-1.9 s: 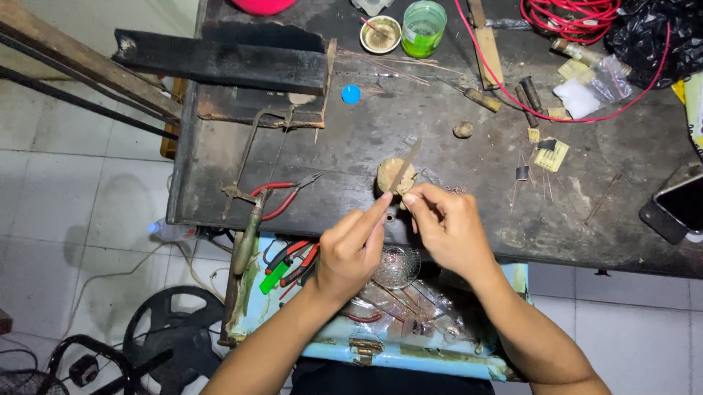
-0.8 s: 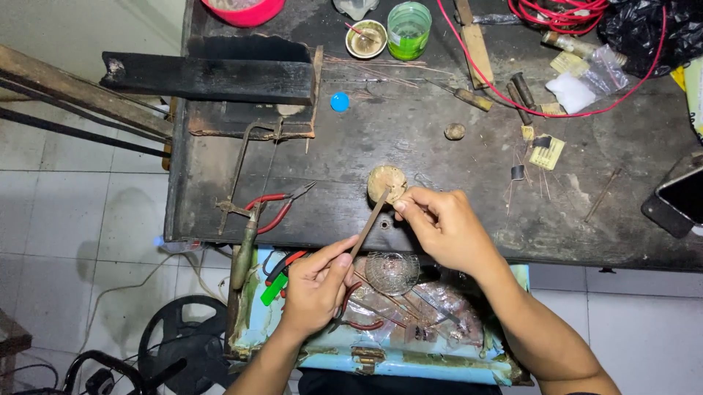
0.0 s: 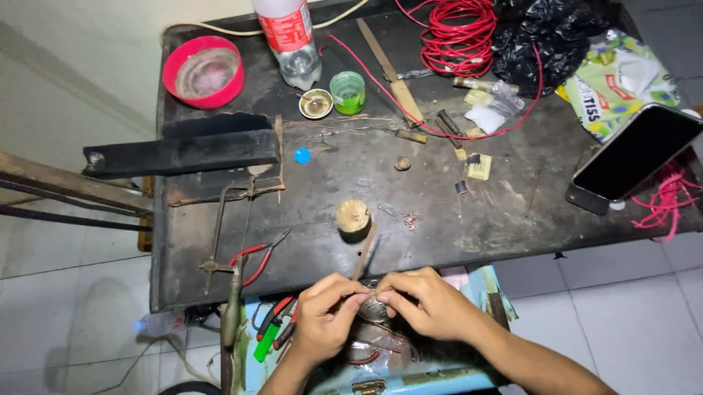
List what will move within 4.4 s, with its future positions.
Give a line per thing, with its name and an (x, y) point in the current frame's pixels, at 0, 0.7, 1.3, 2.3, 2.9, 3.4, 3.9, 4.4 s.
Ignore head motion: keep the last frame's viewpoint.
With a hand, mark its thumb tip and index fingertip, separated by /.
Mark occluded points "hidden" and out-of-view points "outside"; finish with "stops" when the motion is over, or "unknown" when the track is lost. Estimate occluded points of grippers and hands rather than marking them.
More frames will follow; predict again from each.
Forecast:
flat metal hand file: (362, 261) (364, 269) (377, 265) (344, 248) (317, 251) (325, 244) stops
left hand: (362, 293)/(368, 293) (361, 302)/(366, 296) (365, 302)/(377, 290) (358, 287)/(353, 274) (346, 288)/(343, 281) (340, 287)/(348, 280) stops
right hand: (381, 294)/(381, 306) (418, 282)/(408, 279) (425, 219)/(417, 210) (400, 249)/(396, 248) (353, 286)/(346, 283) (353, 287)/(352, 280) (354, 289)/(353, 282) (361, 287)/(359, 287)

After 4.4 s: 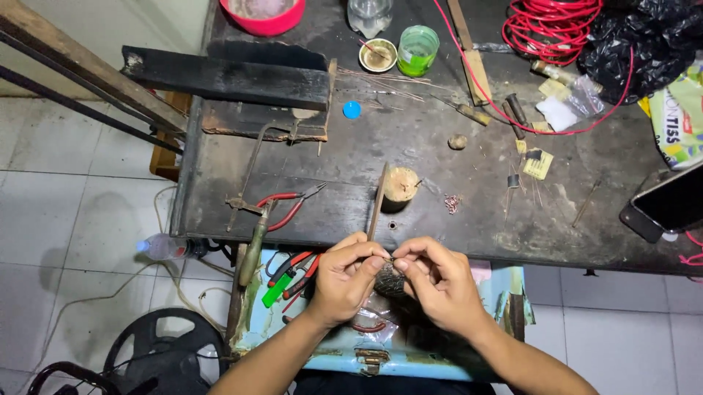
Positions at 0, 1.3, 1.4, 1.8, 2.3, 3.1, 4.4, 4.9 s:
flat metal hand file: (376, 211) (364, 206) (363, 205) (381, 229) (386, 216) (393, 204) (391, 206) (384, 228)
tiny copper wire piece: (391, 259) (394, 249) (405, 228) (403, 201) stops
left hand: (382, 258)/(390, 255) (379, 251)/(377, 233) (366, 252)/(360, 215) (364, 271)/(371, 244) (373, 258)/(379, 235) (382, 239)/(391, 218) (376, 246)/(382, 223) (374, 267)/(374, 243)
right hand: (399, 262)/(397, 261) (400, 247)/(399, 248) (410, 230)/(407, 227) (412, 202)/(408, 201) (410, 201)/(406, 201) (410, 202)/(403, 203) (408, 204)/(415, 209) (409, 206)/(412, 209)

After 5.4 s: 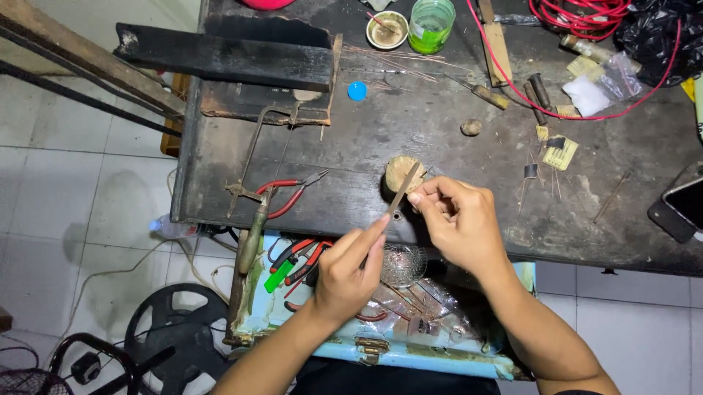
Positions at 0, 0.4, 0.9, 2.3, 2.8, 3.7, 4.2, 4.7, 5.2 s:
flat metal hand file: (399, 197) (403, 185) (404, 173) (429, 237) (402, 217) (361, 201) (373, 193) (377, 193) (382, 205)
tiny copper wire piece: hidden hidden hidden hidden hidden (380, 241) (389, 243) (390, 240) (406, 192)
left hand: (381, 239)/(391, 221) (384, 228)/(395, 209) (386, 215)/(397, 194) (403, 277)/(418, 268) (396, 264)/(402, 250) (375, 239)/(380, 236) (378, 242)/(387, 237) (381, 241)/(388, 239) (362, 247)/(375, 220)
right hand: (419, 197)/(419, 202) (420, 196)/(418, 204) (418, 191)/(417, 204) (488, 204)/(482, 196) (481, 199)/(472, 191) (395, 243)/(384, 241) (395, 247)/(394, 244) (399, 241)/(397, 239) (417, 198)/(412, 194)

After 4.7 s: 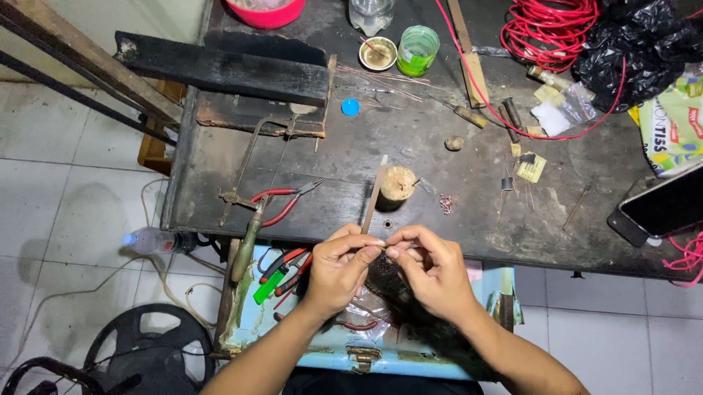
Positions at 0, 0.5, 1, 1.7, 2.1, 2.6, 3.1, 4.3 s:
flat metal hand file: (372, 202) (378, 213) (381, 223) (388, 207) stops
tiny copper wire piece: (384, 246) (400, 201) stops
left hand: (376, 247)/(383, 245) (360, 252)/(371, 227) (363, 264)/(371, 241) (373, 246)/(381, 222) (372, 251)/(379, 228) (374, 250)/(379, 225) (375, 244)/(386, 224) (372, 247)/(379, 223)
right hand: (394, 247)/(391, 244) (411, 205)/(406, 202) (412, 204)/(403, 201) (414, 203)/(404, 201) (412, 204)/(402, 197) (414, 202)/(402, 196) (411, 200)/(402, 201) (411, 202)/(406, 200)

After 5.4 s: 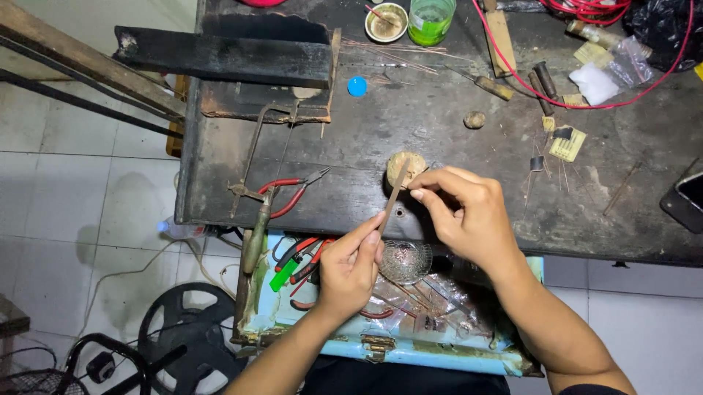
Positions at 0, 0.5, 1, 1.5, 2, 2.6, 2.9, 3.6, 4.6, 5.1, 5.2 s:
flat metal hand file: (393, 197) (392, 209) (386, 187) (371, 220) (384, 218) (394, 199) (380, 197) (399, 180) (410, 225) (404, 215) (405, 217)
left hand: (377, 237)/(389, 218) (376, 249)/(386, 229) (372, 230)/(381, 209) (352, 253)/(362, 229) (361, 255)/(373, 232) (372, 234)/(384, 216) (368, 232)/(376, 209) (382, 220)/(394, 201) (397, 264)/(406, 257) (394, 254)/(406, 248) (397, 256)/(408, 249)
right hand: (416, 188)/(409, 188) (419, 190)/(414, 187) (419, 188)/(414, 190) (420, 192)/(417, 193) (414, 192)/(411, 192) (413, 194)/(410, 193) (419, 193)/(418, 192) (422, 189)/(415, 200) (473, 227)/(468, 222) (482, 199)/(478, 187) (482, 199)/(474, 188)

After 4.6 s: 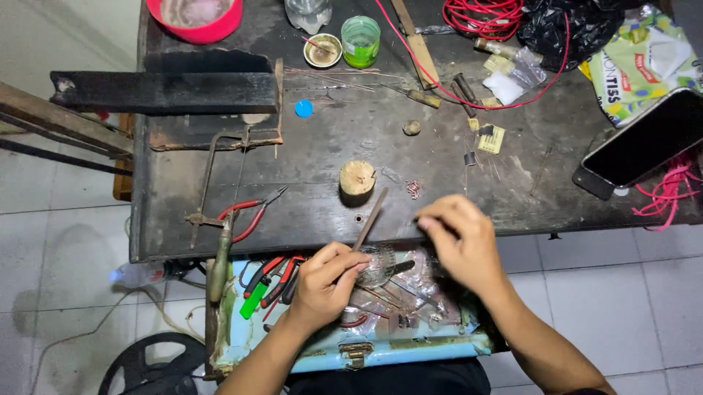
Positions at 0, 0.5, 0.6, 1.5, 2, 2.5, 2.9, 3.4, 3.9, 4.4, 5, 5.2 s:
flat metal hand file: (367, 226) (361, 218) (362, 219) (338, 219) (339, 221) (342, 218) (343, 225) (349, 206) (352, 199) (352, 198) (346, 209) (349, 211)
left hand: (361, 264)/(368, 256) (357, 256)/(366, 248) (359, 256)/(369, 249) (325, 256)/(334, 229) (323, 255)/(331, 232) (322, 255)/(333, 232) (330, 264)/(336, 238) (339, 247)/(343, 222) (339, 238)/(345, 215) (345, 231)/(348, 209) (336, 249)/(339, 225) (338, 249)/(343, 226)
right hand: (423, 220)/(418, 216) (429, 195)/(424, 185) (429, 195)/(421, 186) (368, 197)/(359, 193) (364, 195)/(363, 192) (366, 195)/(363, 195) (365, 194)/(363, 191) (367, 193)/(363, 191) (367, 190)/(361, 192) (366, 191)/(360, 195) (370, 192)/(368, 193) (368, 192)/(368, 194)

